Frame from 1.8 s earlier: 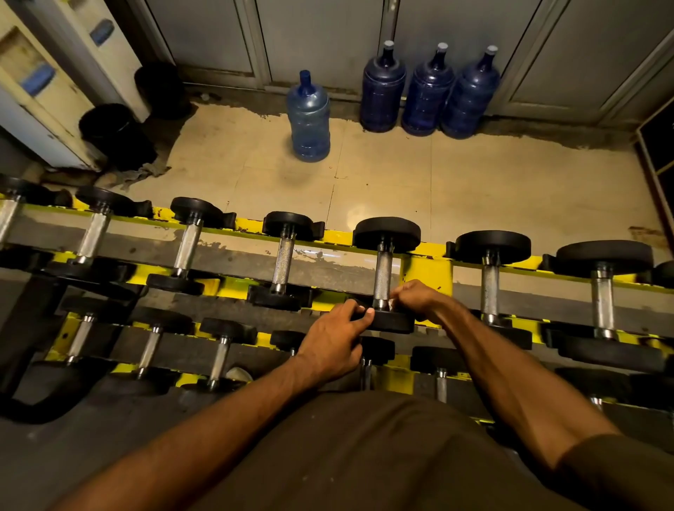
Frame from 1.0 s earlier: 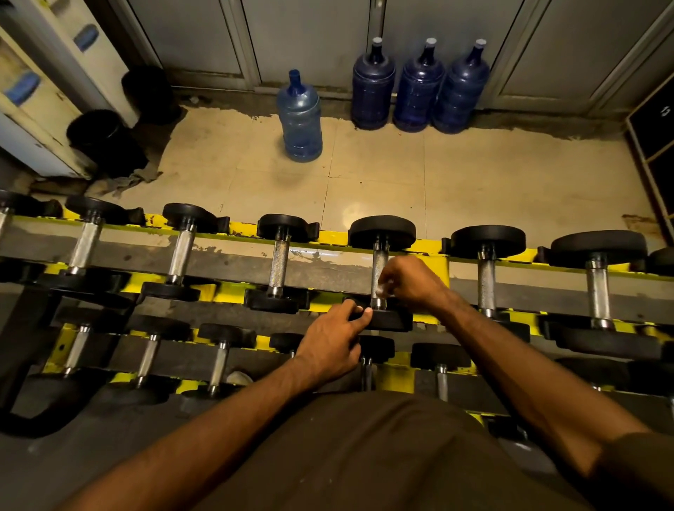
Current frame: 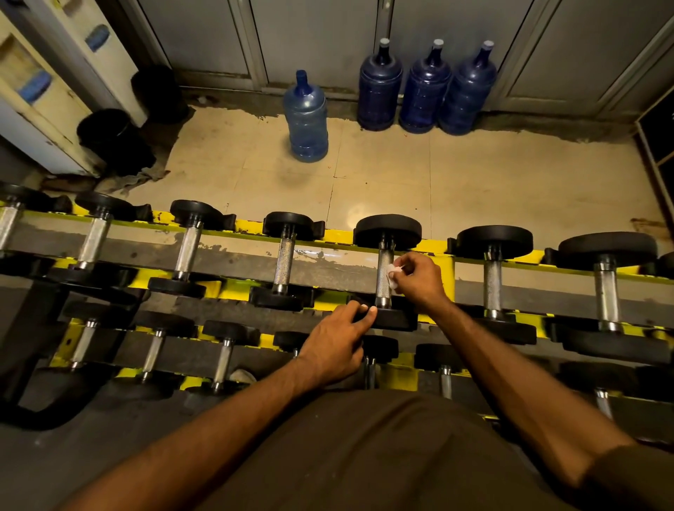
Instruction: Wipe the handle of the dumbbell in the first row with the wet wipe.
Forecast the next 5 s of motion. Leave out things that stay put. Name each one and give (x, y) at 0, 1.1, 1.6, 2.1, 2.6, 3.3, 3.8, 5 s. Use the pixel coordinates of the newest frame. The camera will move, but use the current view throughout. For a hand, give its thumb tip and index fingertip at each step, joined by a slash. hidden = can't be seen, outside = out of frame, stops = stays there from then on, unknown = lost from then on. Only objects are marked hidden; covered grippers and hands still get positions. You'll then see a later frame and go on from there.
small white wet wipe: (395, 274) (399, 272) (385, 282) (378, 292) hidden hidden hidden (396, 298)
right hand: (391, 274)/(395, 268) (395, 273)/(398, 266) (383, 280)/(384, 272) (376, 294)/(376, 288) (373, 280)/(374, 272) (367, 283)/(366, 276) (360, 298)/(362, 292) (397, 300)/(392, 303)

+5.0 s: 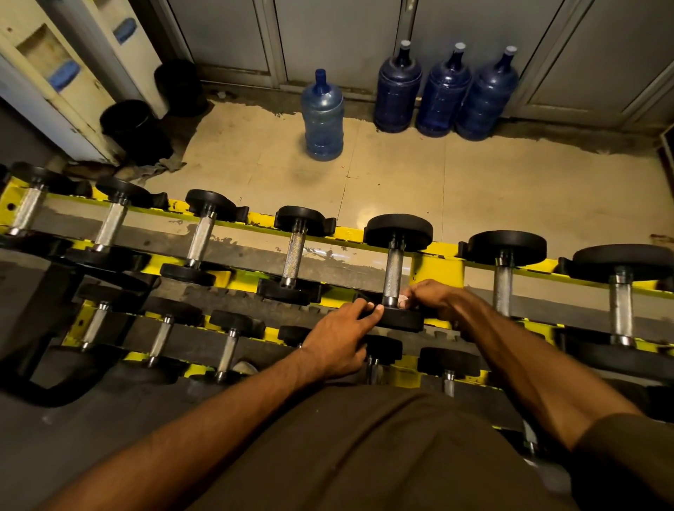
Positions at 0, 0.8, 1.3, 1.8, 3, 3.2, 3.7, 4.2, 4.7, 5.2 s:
small white wet wipe: (404, 300) (392, 282) (406, 262) (406, 266) (406, 248) (391, 264) (384, 270) (391, 260) (397, 250) (381, 265)
right hand: (405, 301)/(401, 305) (391, 282)/(391, 277) (407, 263)/(405, 262) (403, 265)/(408, 262) (407, 253)/(406, 247) (393, 276)/(390, 265) (391, 283)/(385, 271) (384, 264)/(384, 256) (400, 252)/(398, 246) (397, 259)/(384, 256)

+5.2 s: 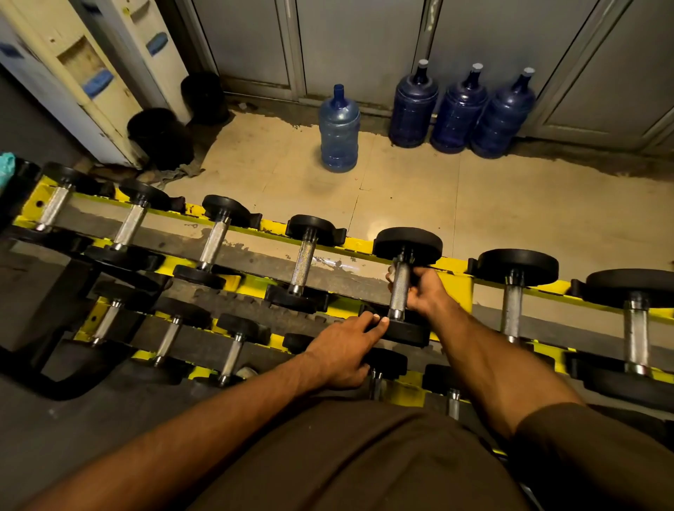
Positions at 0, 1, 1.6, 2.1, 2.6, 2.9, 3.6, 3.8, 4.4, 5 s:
small white wet wipe: (391, 275) hidden hidden (407, 264) (417, 280) (415, 299) (415, 288) (412, 306) (408, 272) hidden
right hand: (407, 270)/(394, 266) (383, 294)/(384, 286) (396, 282)/(395, 278) (409, 268)/(411, 265) (413, 298)/(412, 280) (416, 294)/(418, 287) (415, 291)/(408, 283) (409, 309)/(411, 301) (406, 275)/(409, 267) (391, 290)/(391, 284)

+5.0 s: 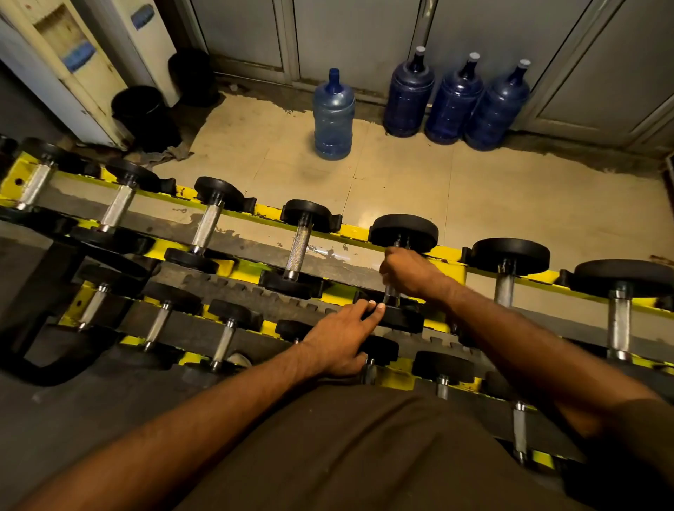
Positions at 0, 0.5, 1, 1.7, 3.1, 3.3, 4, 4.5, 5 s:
small white wet wipe: hidden hidden hidden hidden (403, 301) (404, 301) (409, 295) (395, 298) (390, 285)
left hand: (370, 350)/(384, 297) (368, 351)/(384, 297) (369, 350)/(384, 297) (365, 350)/(383, 297) (371, 351)/(385, 298) (368, 352)/(384, 299) (376, 328)/(380, 297) (390, 299)/(389, 291) (384, 301)/(388, 285)
right hand: (385, 277)/(385, 272) (380, 285)/(381, 283) (389, 280)/(388, 274) (375, 295)/(374, 296) (404, 305)/(406, 304) (405, 305)/(396, 304) (411, 298)/(408, 291) (397, 299)/(395, 292) (392, 294)/(388, 284)

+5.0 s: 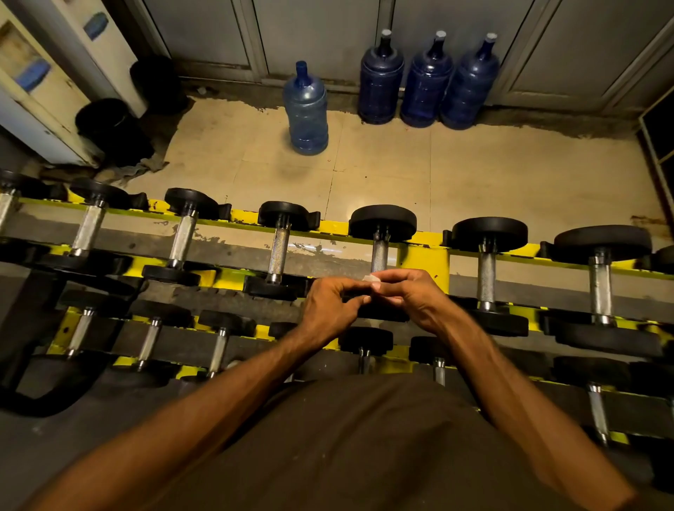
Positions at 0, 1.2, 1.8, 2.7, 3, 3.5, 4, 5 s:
small white wet wipe: (372, 279) (389, 270) (385, 255) hidden hidden hidden hidden (392, 263)
left hand: (367, 296)/(369, 280) (352, 316)/(362, 294) (357, 317)/(367, 291) (354, 333)/(364, 295) (356, 333)/(364, 294) (358, 335)/(366, 292) (355, 335)/(363, 292) (356, 340)/(367, 297)
right hand: (374, 289)/(370, 279) (388, 273)/(387, 269) (381, 256)/(384, 250) (361, 277)/(363, 274) (370, 248)/(370, 247) (371, 266)/(370, 261) (384, 265)/(377, 244) (389, 253)/(388, 251)

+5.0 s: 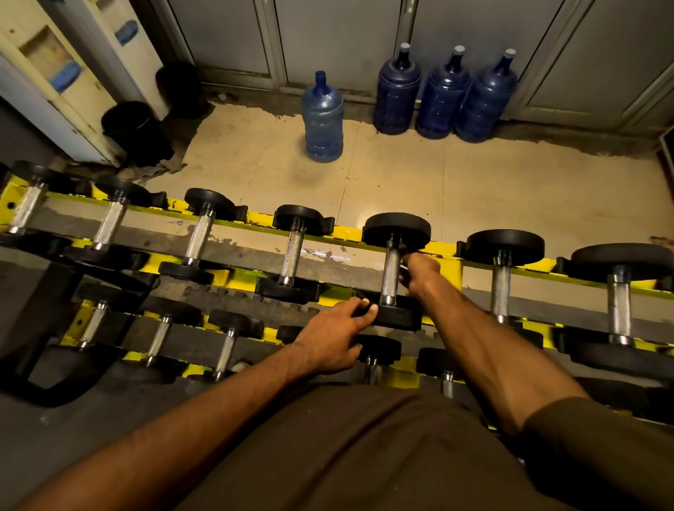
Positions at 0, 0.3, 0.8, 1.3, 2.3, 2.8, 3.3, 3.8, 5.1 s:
small white wet wipe: (403, 266) (405, 257) (403, 255) (400, 252) (426, 362) (429, 388) (507, 337) (502, 309) (515, 322)
left hand: (366, 341)/(378, 298) (364, 338)/(377, 295) (361, 340)/(375, 294) (365, 339)/(373, 292) (421, 369)/(425, 356) (419, 384)/(419, 376) (486, 350)/(486, 329) (514, 353)/(509, 315) (495, 340)/(506, 322)
right hand: (402, 255)/(400, 254) (402, 249)/(403, 246) (375, 265)/(376, 260) (397, 257)/(403, 249) (429, 362)/(422, 348) (432, 406)/(423, 377) (514, 340)/(506, 331) (509, 312)/(499, 305) (520, 323)/(512, 321)

